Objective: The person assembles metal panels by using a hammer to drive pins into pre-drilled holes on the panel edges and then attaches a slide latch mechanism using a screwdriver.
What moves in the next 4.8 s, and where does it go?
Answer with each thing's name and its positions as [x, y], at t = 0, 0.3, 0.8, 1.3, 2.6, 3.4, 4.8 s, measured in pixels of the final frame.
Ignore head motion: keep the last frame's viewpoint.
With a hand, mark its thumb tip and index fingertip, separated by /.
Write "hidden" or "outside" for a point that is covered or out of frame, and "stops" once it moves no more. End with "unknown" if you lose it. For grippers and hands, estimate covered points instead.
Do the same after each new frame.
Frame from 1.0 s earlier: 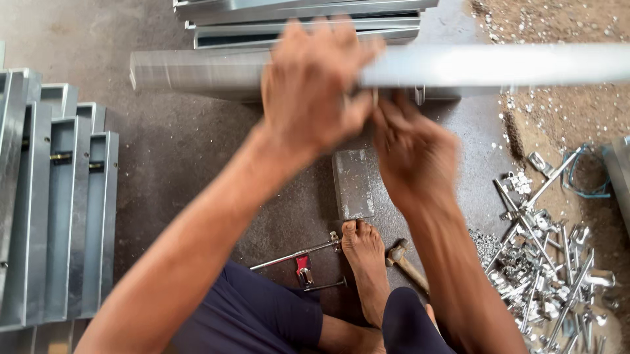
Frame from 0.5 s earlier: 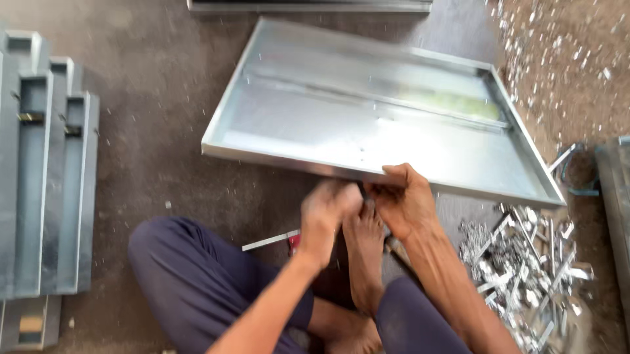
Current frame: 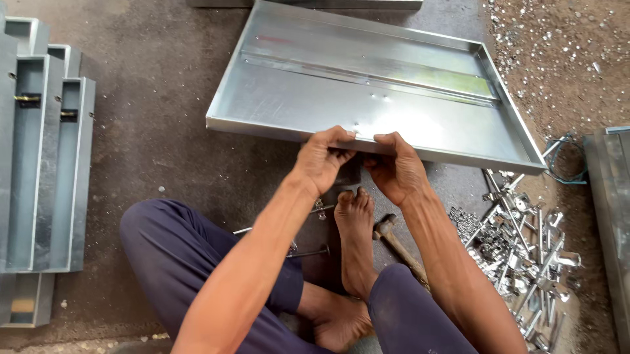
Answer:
shiny metal tray panel: [369, 90] [357, 113] [348, 116] [350, 122] [347, 121] [362, 98] [367, 111]
wooden-handled hammer: [402, 254] [402, 254] [393, 238] [374, 211] [417, 266] [417, 265] [408, 245]
left hand: [348, 134]/[344, 132] [328, 181]/[328, 180] [337, 197]/[334, 188] [330, 202]/[331, 197] [336, 198]/[338, 197] [333, 153]/[334, 156] [273, 155]/[254, 149]
right hand: [381, 136]/[381, 137] [420, 193]/[434, 183] [382, 226]/[390, 213] [371, 227]/[372, 227] [374, 252]/[374, 231] [361, 190]/[373, 175] [337, 201]/[348, 200]

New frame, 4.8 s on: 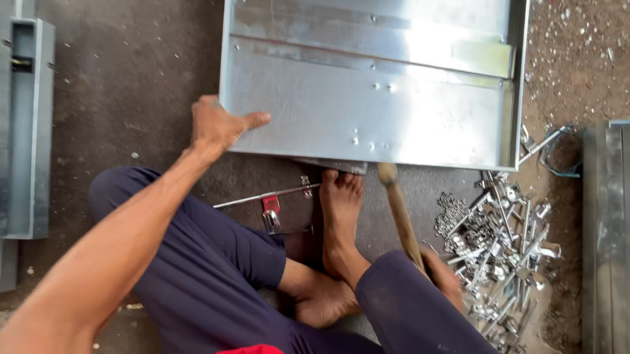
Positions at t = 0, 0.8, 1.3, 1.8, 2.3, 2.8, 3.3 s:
shiny metal tray panel: [374, 74] [373, 72] [379, 66] [409, 1] [309, 144] [388, 109] [363, 110]
wooden-handled hammer: [404, 224] [529, 285] [398, 228] [410, 218] [404, 239] [399, 258] hidden
left hand: [266, 119]/[245, 110] [268, 125]/[243, 123] [287, 144]/[280, 96] [270, 129]/[271, 104] [120, 185]/[150, 180] [293, 212]/[290, 192] [266, 175]/[267, 162]
right hand: [333, 173]/[344, 172] [328, 180]/[340, 172] [330, 181]/[342, 175] [408, 236]/[410, 226] [392, 261]/[386, 249] [400, 252]/[396, 242] [467, 233]/[462, 228]

